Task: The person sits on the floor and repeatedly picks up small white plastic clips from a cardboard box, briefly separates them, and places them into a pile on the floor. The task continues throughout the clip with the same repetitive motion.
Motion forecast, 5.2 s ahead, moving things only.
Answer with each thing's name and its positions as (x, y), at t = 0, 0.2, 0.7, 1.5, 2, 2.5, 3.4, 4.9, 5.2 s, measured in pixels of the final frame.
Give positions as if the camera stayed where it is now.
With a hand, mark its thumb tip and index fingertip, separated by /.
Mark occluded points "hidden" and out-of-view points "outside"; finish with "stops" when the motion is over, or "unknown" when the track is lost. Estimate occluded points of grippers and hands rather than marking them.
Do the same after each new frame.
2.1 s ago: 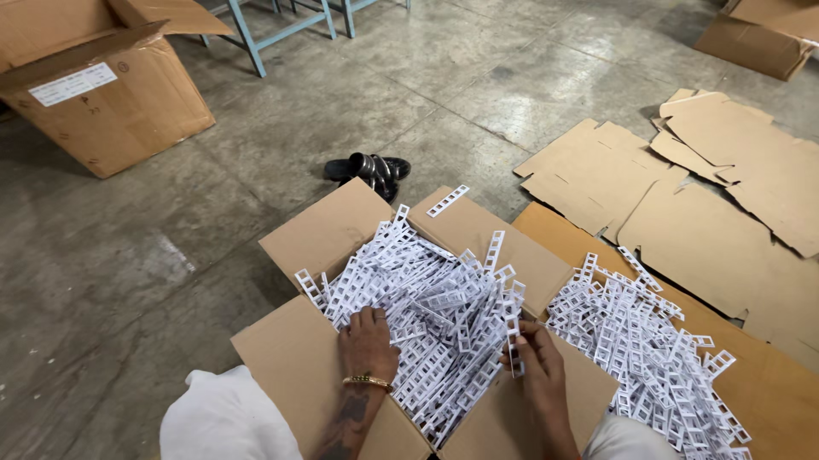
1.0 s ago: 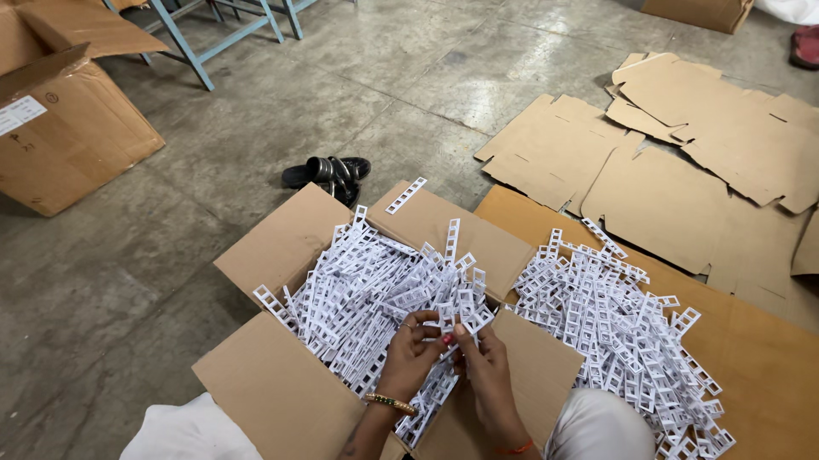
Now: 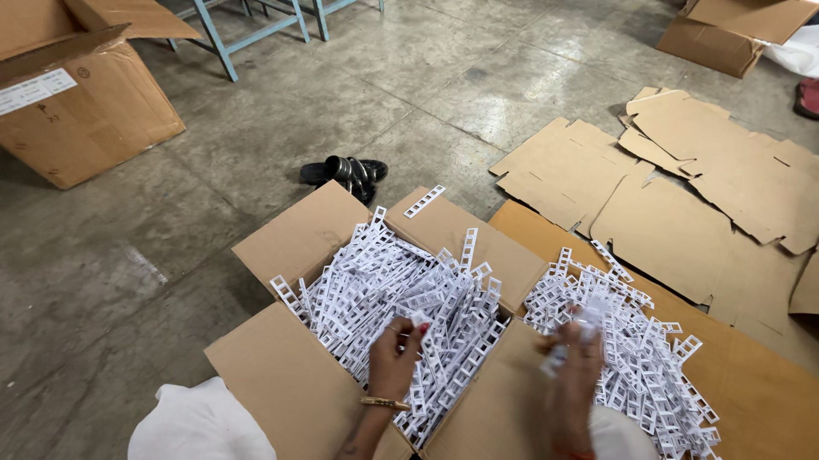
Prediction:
white plastic clip bunch: (578, 330) (644, 336) hidden hidden hidden hidden hidden hidden hidden
white plastic clip bunch: (416, 319) (415, 333) (463, 334) (478, 334) (494, 312) hidden hidden hidden hidden
white plastic clip bunch: hidden hidden hidden hidden hidden (452, 331) (498, 335) hidden hidden
white plastic clip bunch: hidden hidden hidden hidden hidden hidden hidden (441, 322) (461, 324)
left hand: (424, 328)/(420, 335) (410, 321)/(410, 331) (461, 319)/(458, 324) (431, 341)/(416, 337) (452, 362)/(442, 331) (445, 327)/(444, 319) (433, 348)/(421, 336) (424, 356)/(422, 345) (433, 368)/(433, 352)
right hand: (573, 326)/(571, 313) (626, 337)/(632, 331) (466, 353)/(467, 328) (476, 341)/(471, 329) (497, 334)/(500, 318) (463, 347)/(467, 325) (499, 336)/(493, 325) (504, 336)/(500, 329) (438, 351)/(441, 335)

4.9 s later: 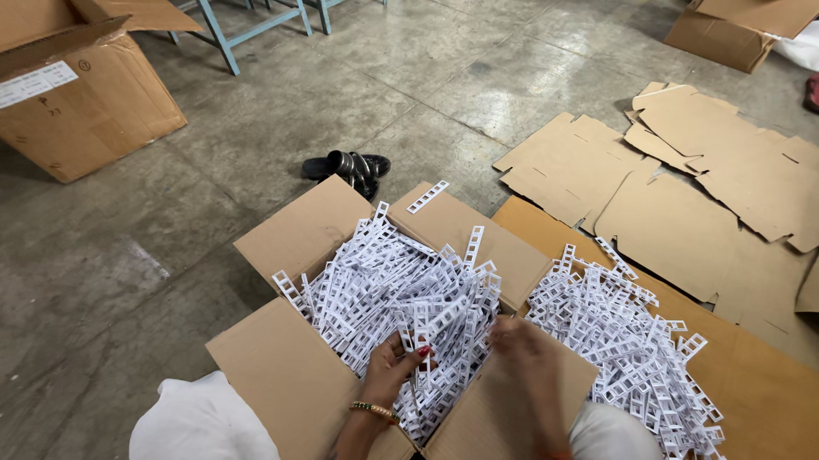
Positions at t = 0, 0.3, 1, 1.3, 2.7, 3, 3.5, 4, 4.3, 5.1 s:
white plastic clip bunch: (444, 318) (465, 321) (609, 311) hidden hidden hidden hidden hidden hidden hidden
white plastic clip bunch: (421, 335) (418, 346) (410, 337) (439, 350) (590, 327) hidden hidden hidden hidden hidden
white plastic clip bunch: hidden hidden hidden hidden hidden (411, 338) (437, 341) (502, 330) (578, 332) hidden
white plastic clip bunch: hidden hidden hidden hidden hidden hidden hidden (414, 348) (423, 349) (435, 350)
left hand: (427, 352)/(425, 341) (436, 365)/(436, 349) (420, 363)/(421, 326) (433, 375)/(450, 355) (424, 409)/(415, 360) (411, 365)/(399, 352) (431, 359)/(438, 353) (412, 333)/(425, 339) (420, 348)/(429, 337) (436, 369)/(442, 359)
right hand: (508, 333)/(504, 326) (441, 348)/(445, 331) (591, 333)/(596, 328) (430, 359)/(439, 338) (562, 327)/(604, 305) (506, 333)/(510, 318) (436, 352)/(440, 350) (510, 327)/(512, 323) (596, 327)/(599, 327) (432, 351)/(435, 345)

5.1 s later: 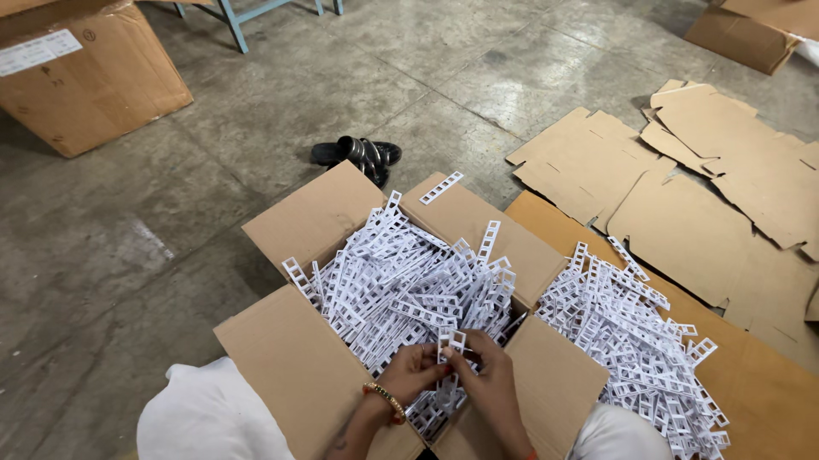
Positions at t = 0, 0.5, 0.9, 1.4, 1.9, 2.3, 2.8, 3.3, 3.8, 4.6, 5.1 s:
white plastic clip bunch: (450, 348) (629, 367) hidden hidden hidden hidden hidden hidden hidden hidden hidden
white plastic clip bunch: hidden hidden hidden hidden (453, 326) (449, 331) (466, 327) (463, 327) (509, 327) hidden hidden
left hand: (450, 367)/(457, 357) (463, 384)/(444, 355) (477, 379)/(455, 342) (469, 352)/(455, 336) (454, 351)/(443, 332) (446, 345)/(438, 323) (451, 353)/(450, 339) (449, 344)/(446, 347) (421, 317)/(427, 326) (432, 321)/(443, 331) (416, 315)/(418, 306)
right hand: (449, 350)/(452, 343) (655, 354)/(657, 350) (609, 334)/(637, 321) (508, 332)/(511, 318) (458, 345)/(462, 335) (459, 342)/(460, 333) (468, 339)/(463, 326) (463, 343)/(460, 340) (529, 331)/(525, 323) (438, 337)/(448, 322) (429, 353)/(443, 328)

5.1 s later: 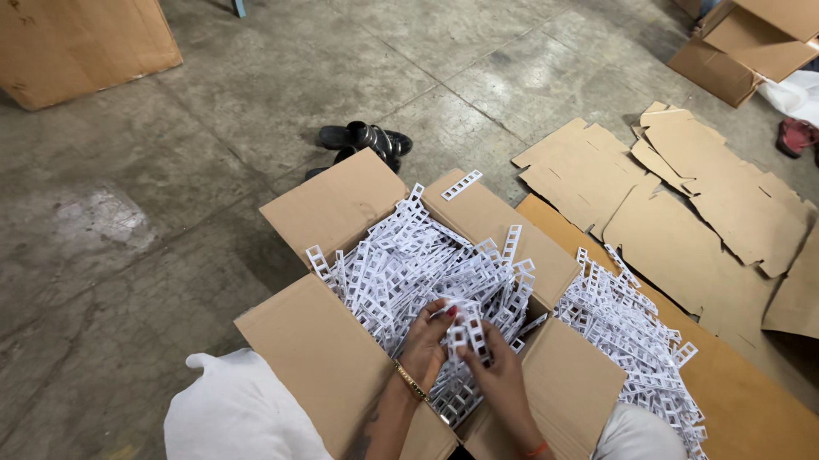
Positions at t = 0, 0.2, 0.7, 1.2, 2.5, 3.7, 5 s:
white plastic clip bunch: (467, 330) (523, 314) hidden hidden hidden hidden hidden
white plastic clip bunch: hidden hidden hidden hidden hidden (484, 325) (644, 344)
left hand: (450, 311)/(447, 302) (458, 331)/(451, 307) (474, 349)/(482, 337) (462, 321)/(459, 306) (461, 311)/(466, 298) (467, 326)/(462, 332) (440, 307)/(436, 319)
right hand: (461, 349)/(471, 325) (516, 330)/(519, 319) (603, 329)/(631, 313) (498, 341)/(510, 317) (585, 323)/(598, 306) (497, 339)/(497, 332) (655, 341)/(676, 338)

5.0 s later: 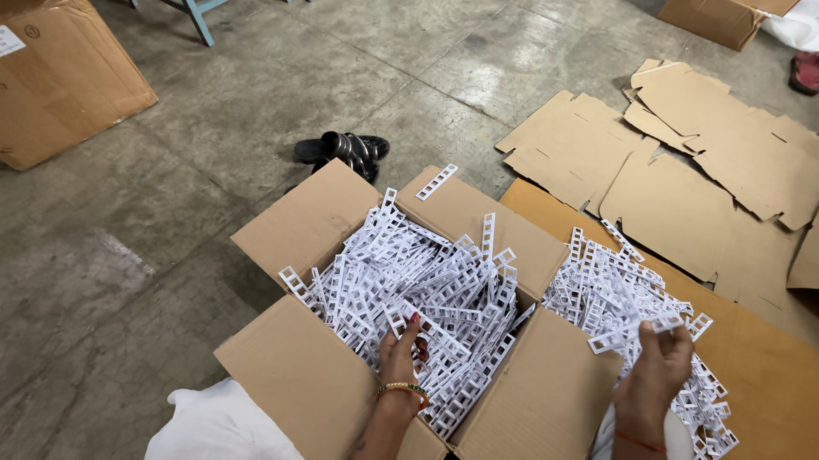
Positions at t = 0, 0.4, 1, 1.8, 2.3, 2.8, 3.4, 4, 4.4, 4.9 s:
white plastic clip bunch: (412, 325) (443, 333) (506, 321) hidden hidden hidden hidden hidden hidden hidden
white plastic clip bunch: hidden hidden hidden hidden (456, 326) (474, 332) (628, 312) hidden hidden hidden
white plastic clip bunch: hidden hidden hidden hidden hidden hidden hidden (457, 328) (492, 315) (638, 313)
left hand: (415, 318)/(413, 331) (445, 335)/(448, 342) (456, 337)/(454, 316) (416, 348)/(395, 327) (446, 337)/(428, 317) (434, 329)/(434, 320) (438, 336)/(436, 318) (443, 341)/(439, 328) (429, 333)/(432, 317) (442, 337)/(437, 324)
right hand: (647, 328)/(669, 322) (472, 355)/(477, 324) (498, 342)/(508, 314) (581, 327)/(630, 304) (452, 360)/(458, 340) (472, 350)/(472, 321) (613, 330)/(641, 309) (455, 355)/(461, 334) (483, 343)/(478, 335) (620, 332)/(630, 326)

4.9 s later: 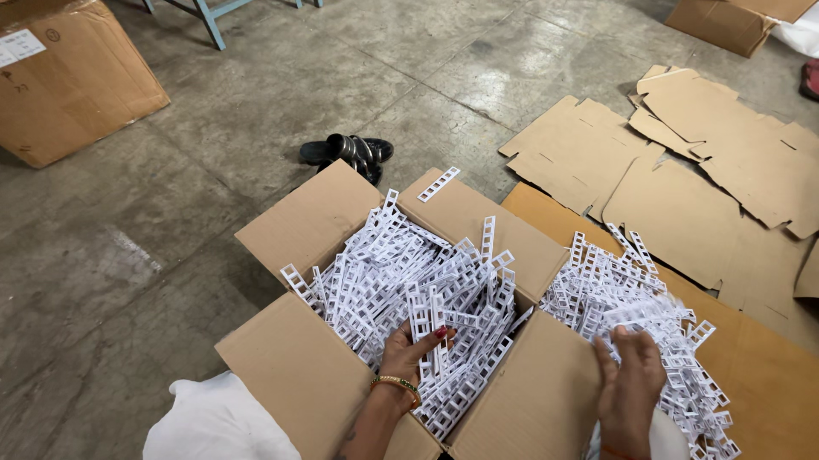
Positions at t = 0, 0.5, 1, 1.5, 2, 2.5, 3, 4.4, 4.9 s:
white plastic clip bunch: (426, 327) (417, 322) (415, 324) (420, 328) (436, 325) (491, 328) hidden hidden hidden
white plastic clip bunch: hidden (442, 329) (469, 325) (518, 321) hidden hidden hidden hidden hidden
left hand: (442, 335)/(437, 322) (447, 339)/(435, 331) (437, 333)/(434, 332) (429, 327)/(436, 322) (447, 336)/(447, 329) (449, 338)/(462, 334) (445, 297)/(439, 261) (447, 357)/(447, 334) (442, 339)/(408, 334)
right hand: (621, 333)/(631, 328) (444, 365)/(459, 331) (478, 351)/(479, 328) (516, 343)/(523, 321) (495, 348)/(502, 334) (480, 350)/(480, 338) (634, 341)/(650, 334) (466, 347)/(466, 339) (446, 358)/(453, 347)

